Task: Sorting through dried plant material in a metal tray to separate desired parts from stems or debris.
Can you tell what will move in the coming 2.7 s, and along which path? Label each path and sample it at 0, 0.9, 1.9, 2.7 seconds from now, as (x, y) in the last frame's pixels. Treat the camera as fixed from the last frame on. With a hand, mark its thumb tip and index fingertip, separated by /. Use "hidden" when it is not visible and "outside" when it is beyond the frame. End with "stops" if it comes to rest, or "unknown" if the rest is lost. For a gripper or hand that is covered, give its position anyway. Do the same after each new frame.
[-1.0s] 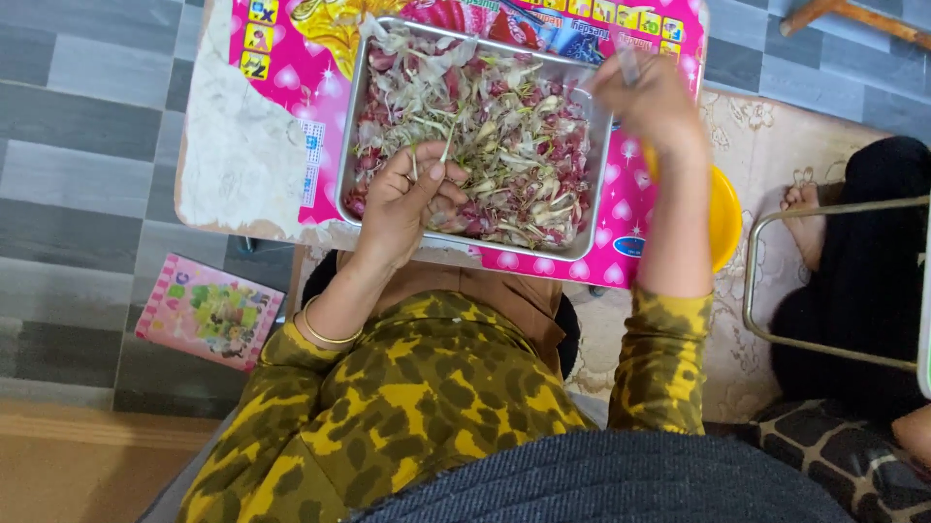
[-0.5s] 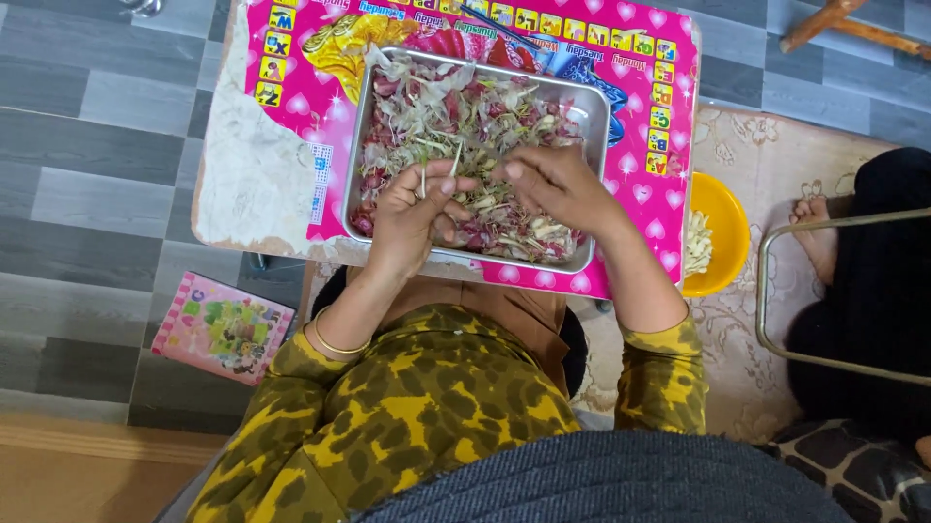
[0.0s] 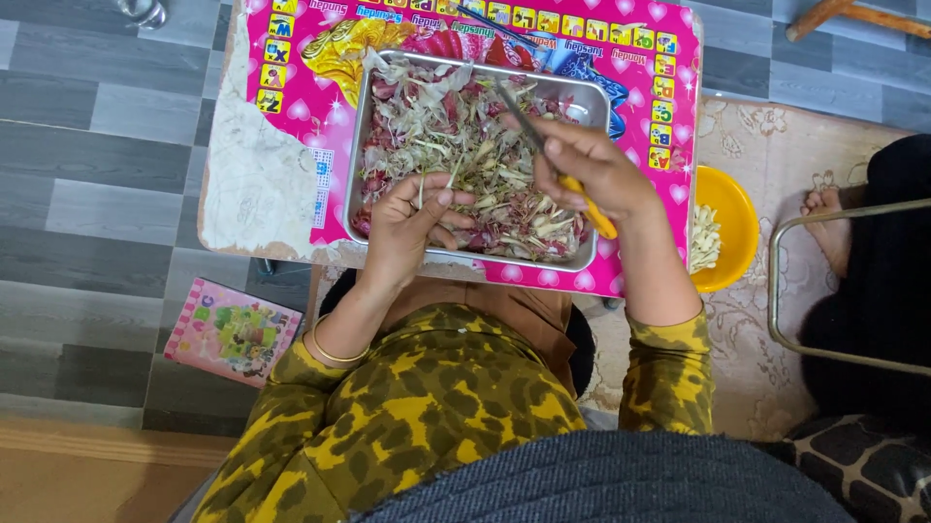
yellow-handled knife: (556, 160) (525, 205) hidden (539, 184)
small bunch of pale plant stems: (441, 182) (443, 194) (397, 182) (440, 185)
left hand: (445, 193)/(450, 180) (442, 195)/(459, 191) (402, 187)/(418, 186) (438, 191)/(456, 185)
right hand: (552, 151)/(512, 123) (504, 198)/(467, 176) (445, 5)/(443, 11) (525, 157)/(493, 118)

